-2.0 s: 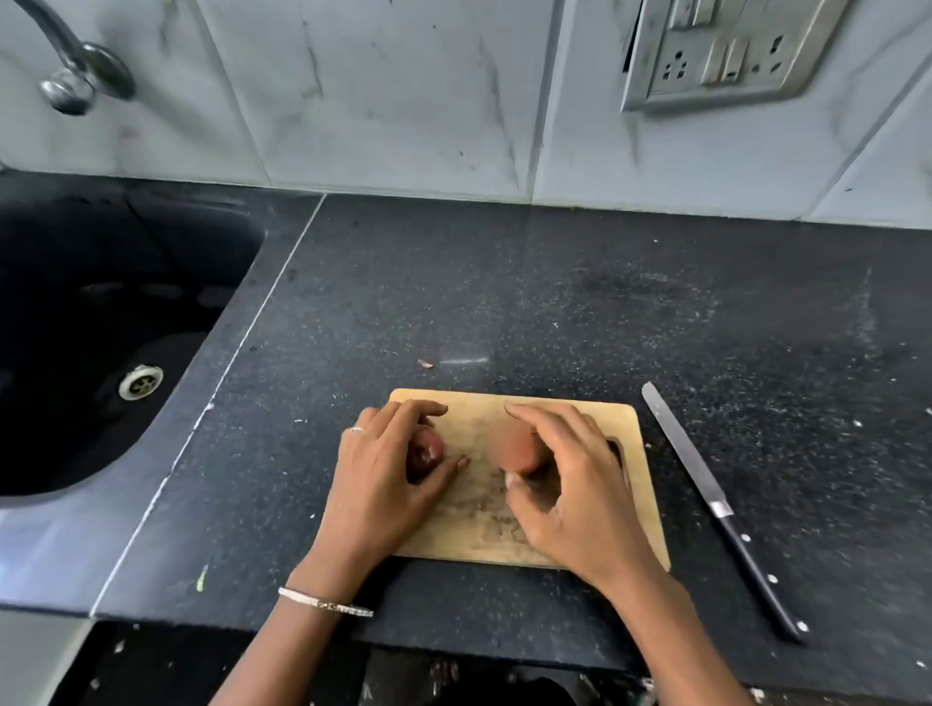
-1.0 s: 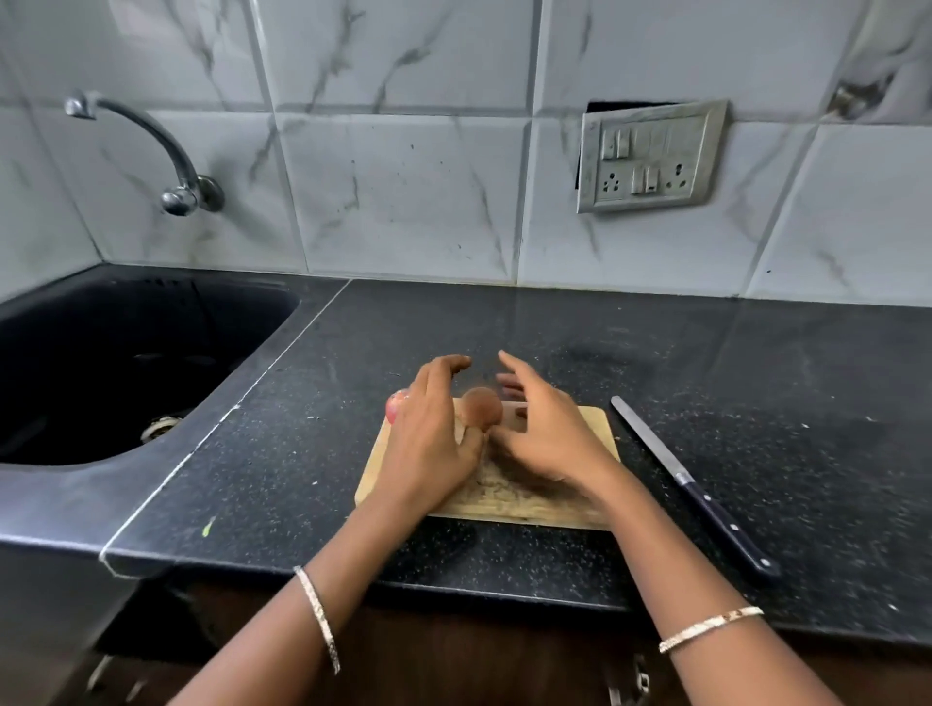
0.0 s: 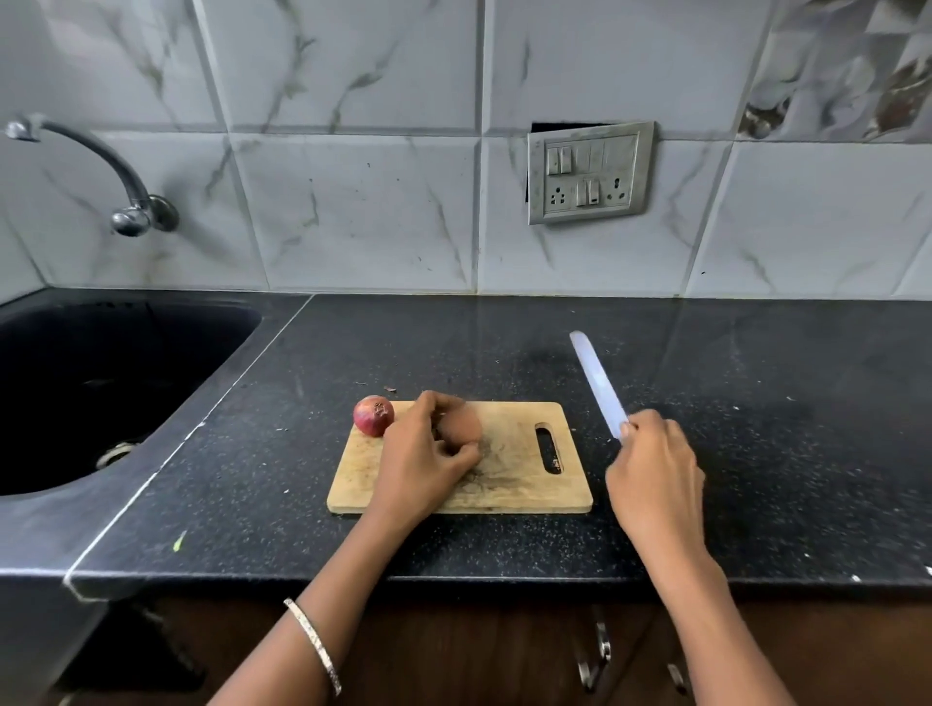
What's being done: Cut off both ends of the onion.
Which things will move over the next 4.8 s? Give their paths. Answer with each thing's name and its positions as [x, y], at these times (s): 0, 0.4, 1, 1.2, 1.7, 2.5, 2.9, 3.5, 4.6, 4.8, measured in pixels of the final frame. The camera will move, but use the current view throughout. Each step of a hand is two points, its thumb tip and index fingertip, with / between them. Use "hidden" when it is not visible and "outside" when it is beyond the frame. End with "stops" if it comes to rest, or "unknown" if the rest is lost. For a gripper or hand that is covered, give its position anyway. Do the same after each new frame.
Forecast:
black-handled knife: [623, 434] [538, 445] [528, 476] [525, 476] [518, 468] [514, 464] [507, 455] [523, 478] [507, 455] [527, 485]
left hand: [471, 446]/[459, 407] [486, 444]/[475, 401] [495, 441]/[478, 403] [497, 441]/[477, 410] [492, 442]/[476, 413] [494, 437]/[472, 408] [493, 440]/[473, 409] [495, 444]/[475, 413] [498, 450]/[476, 418] [501, 450]/[476, 417]
right hand: [631, 429]/[630, 430] [526, 436]/[533, 430] [519, 464]/[524, 419] [518, 463]/[521, 417] [511, 453]/[513, 411] [513, 465]/[508, 431] [509, 452]/[501, 426] [519, 472]/[513, 436] [509, 461]/[508, 454] [523, 481]/[523, 439]

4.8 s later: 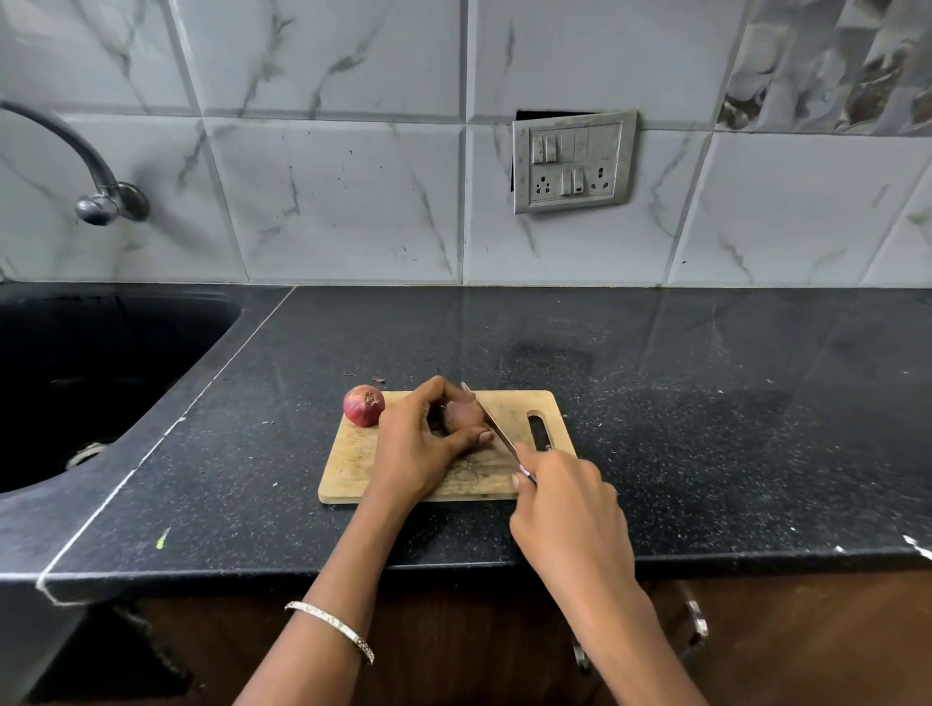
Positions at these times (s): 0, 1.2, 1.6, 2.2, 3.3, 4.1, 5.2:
black-handled knife: [523, 469] [514, 396] [519, 392] [538, 389] [512, 398] [510, 450] [511, 464]
left hand: [494, 436]/[469, 403] [484, 444]/[460, 408] [488, 437]/[470, 407] [471, 431]/[461, 399] [481, 442]/[467, 379] [475, 442]/[456, 402] [476, 442]/[456, 407]
right hand: [519, 465]/[517, 423] [486, 408]/[486, 416] [487, 397]/[492, 412] [506, 404]/[502, 403] [462, 414]/[476, 405] [510, 436]/[504, 392] [505, 448]/[511, 405]

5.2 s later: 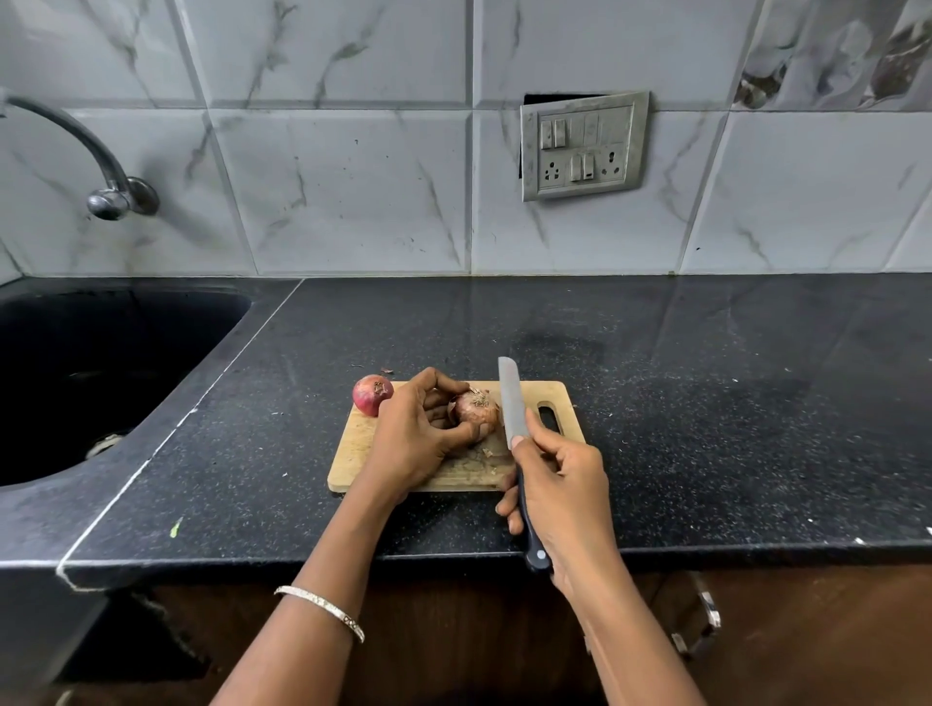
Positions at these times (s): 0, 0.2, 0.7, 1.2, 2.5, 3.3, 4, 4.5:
black-handled knife: [520, 454] [512, 455] [512, 459] [507, 463] [500, 446] [513, 442] [517, 433] [547, 406]
right hand: [513, 438]/[520, 396] [508, 435]/[511, 400] [509, 439]/[509, 403] [502, 443]/[501, 408] [500, 425]/[494, 401] [509, 434]/[504, 434] [507, 420]/[505, 421] [535, 398]/[531, 395]

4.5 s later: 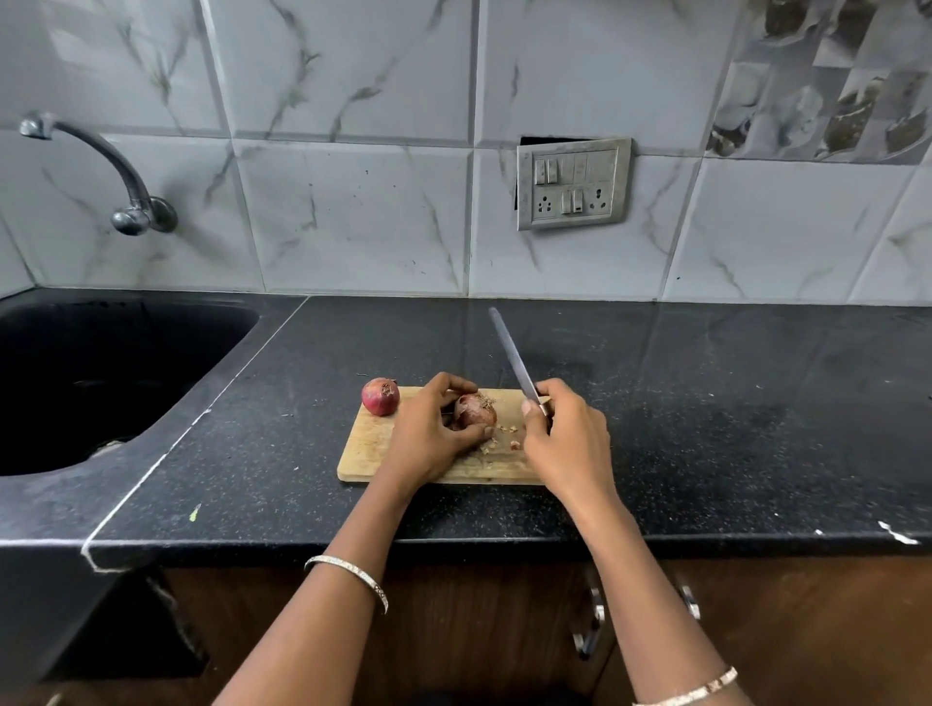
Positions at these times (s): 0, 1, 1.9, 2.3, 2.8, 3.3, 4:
orange-brown onion: [473, 413] [458, 395] [462, 400] [467, 418] [463, 401] [464, 407] [466, 408]
black-handled knife: [540, 408] [487, 406] [507, 426] [505, 408] [520, 395] [510, 384] [504, 386]
left hand: [492, 431]/[474, 392] [470, 404]/[467, 390] [472, 404]/[466, 393] [469, 408]/[478, 415] [481, 405]/[479, 390] [491, 420]/[480, 391] [489, 411]/[483, 394]
right hand: [530, 401]/[525, 398] [497, 425]/[501, 419] [506, 436]/[512, 431] [520, 421]/[515, 413] [504, 392]/[513, 392] [479, 391]/[485, 389] [496, 396]/[484, 386]

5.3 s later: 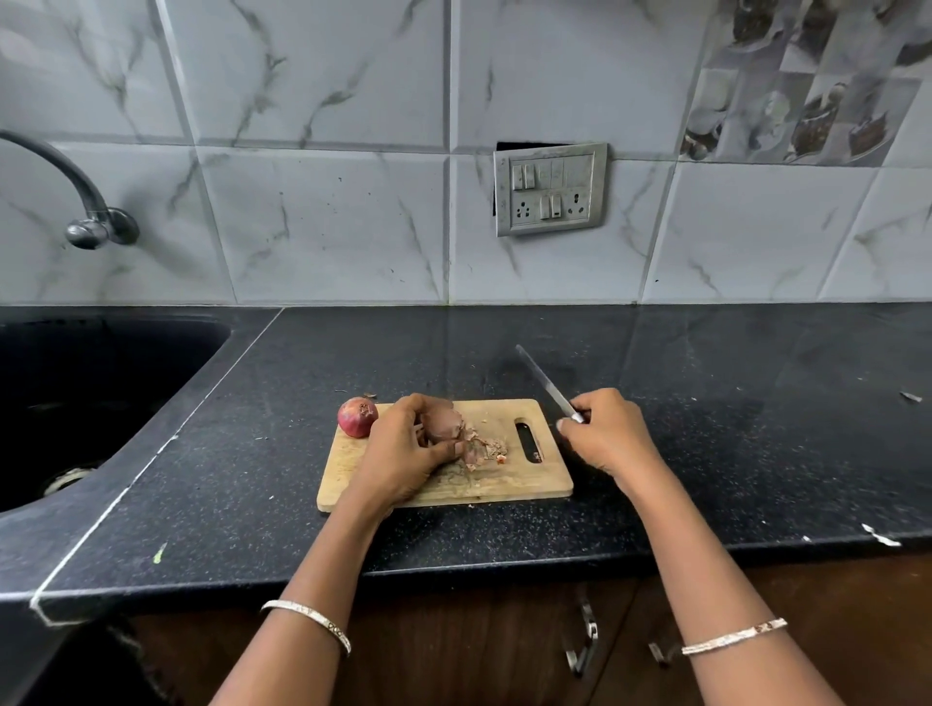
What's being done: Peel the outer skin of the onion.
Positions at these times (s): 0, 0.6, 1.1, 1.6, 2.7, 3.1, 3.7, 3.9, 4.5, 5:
black-handled knife: [577, 418] [586, 435] stops
left hand: [463, 449]/[450, 406] [463, 451]/[452, 394] [454, 443]/[441, 394] [455, 443]/[449, 388] [457, 431]/[427, 391] [461, 453]/[448, 409] [465, 451]/[450, 407] [466, 441]/[440, 398] [446, 411]/[444, 397] [428, 402]/[438, 392]
right hand: [568, 423]/[564, 425] [505, 402]/[512, 393] [456, 409]/[456, 400] [493, 397]/[492, 394] [460, 406]/[462, 397] [456, 421]/[460, 415] [464, 424]/[463, 421] [467, 423]/[464, 419] [483, 412]/[469, 403] [514, 404]/[492, 403]

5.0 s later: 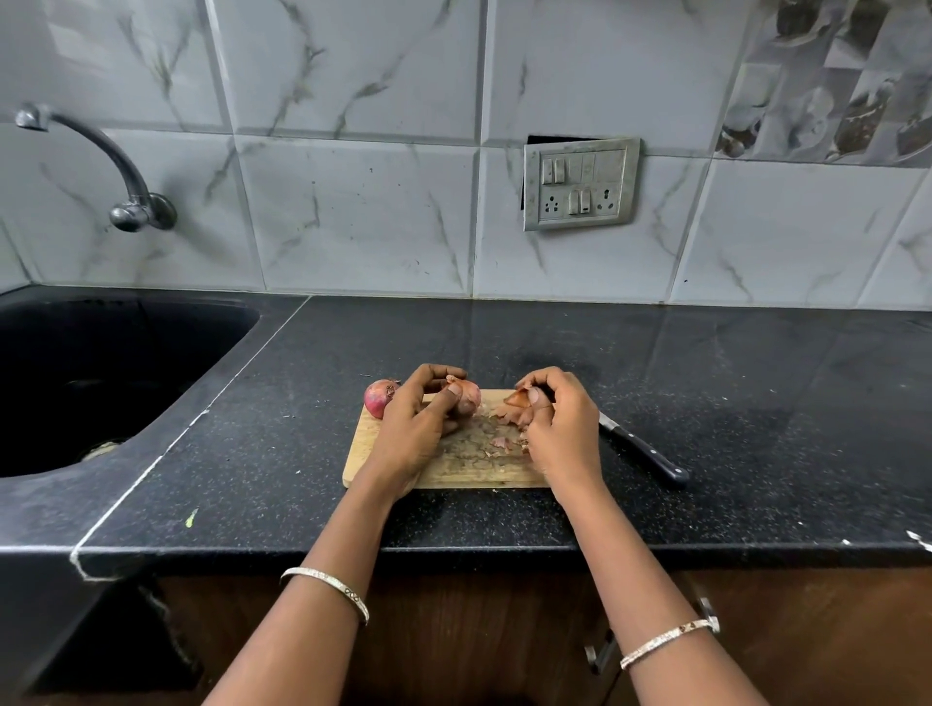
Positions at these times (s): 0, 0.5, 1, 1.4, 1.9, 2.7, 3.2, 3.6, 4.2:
orange-brown onion: [462, 397] [466, 401] [474, 403] [475, 409] [485, 404] [478, 400] [476, 394] stops
left hand: [454, 387]/[465, 377] [449, 407]/[473, 385] [452, 413]/[475, 385] [453, 423]/[460, 372] [492, 424]/[474, 392] [500, 411]/[479, 391] [473, 395]/[480, 378] [484, 400]/[479, 366] [483, 412]/[475, 380]
right hand: [540, 393]/[518, 390] [472, 412]/[474, 378] [478, 409]/[478, 381] [473, 424]/[469, 390] [482, 393]/[495, 395] [507, 388]/[509, 398] [529, 387]/[534, 394] [509, 406]/[502, 393] [484, 387]/[478, 377]

